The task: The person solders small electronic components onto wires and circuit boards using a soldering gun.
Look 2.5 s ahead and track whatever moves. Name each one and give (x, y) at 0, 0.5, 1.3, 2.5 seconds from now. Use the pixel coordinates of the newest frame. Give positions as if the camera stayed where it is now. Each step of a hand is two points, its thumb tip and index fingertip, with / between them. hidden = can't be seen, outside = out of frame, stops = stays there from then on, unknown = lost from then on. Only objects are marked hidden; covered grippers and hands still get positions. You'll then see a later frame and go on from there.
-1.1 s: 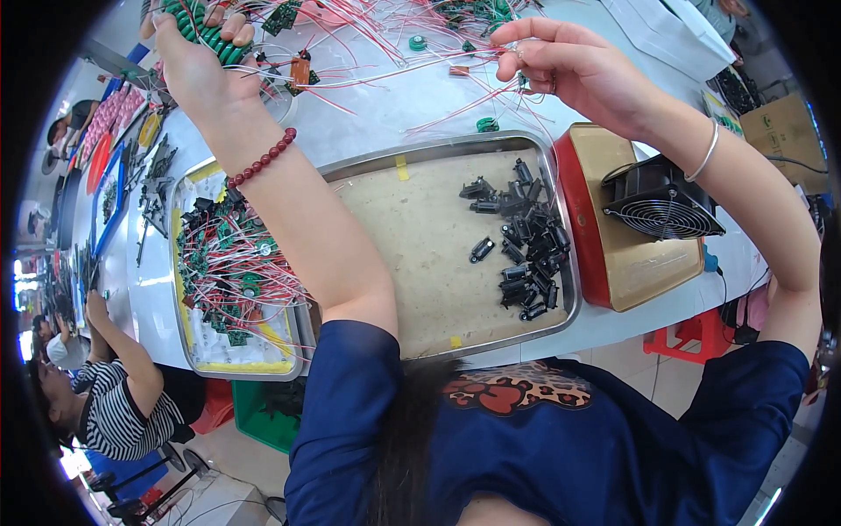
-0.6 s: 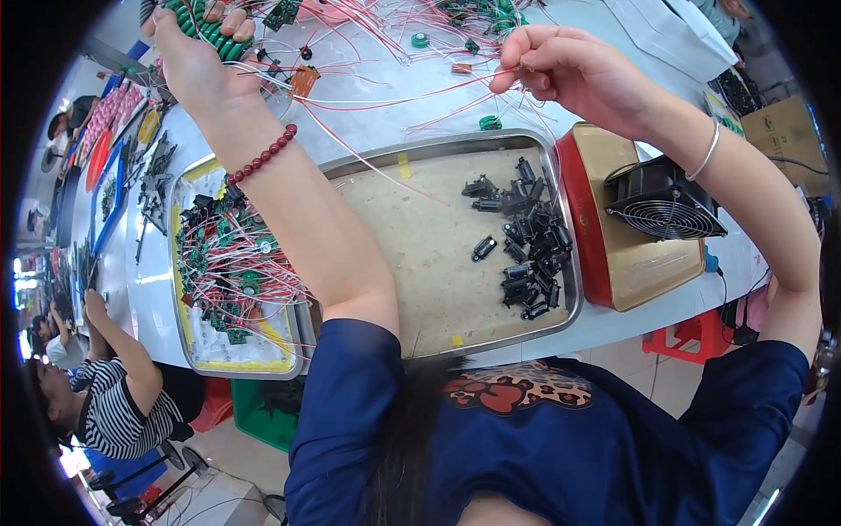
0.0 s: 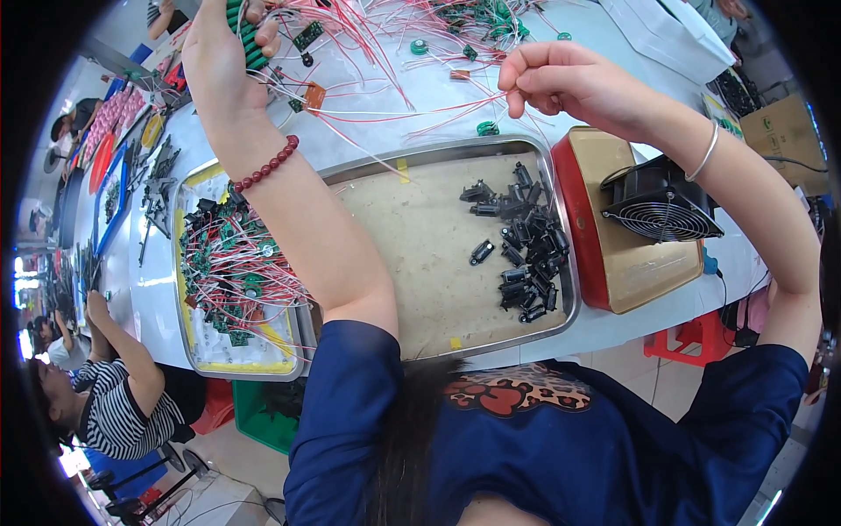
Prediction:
stack of round green circuit boards with red and white wires: (246, 34) (259, 11) (491, 137) (465, 128)
left hand: outside outside (515, 155)/(480, 125) (487, 146)/(451, 118)
right hand: (518, 85)/(502, 91) (481, 71)/(472, 93) outside outside

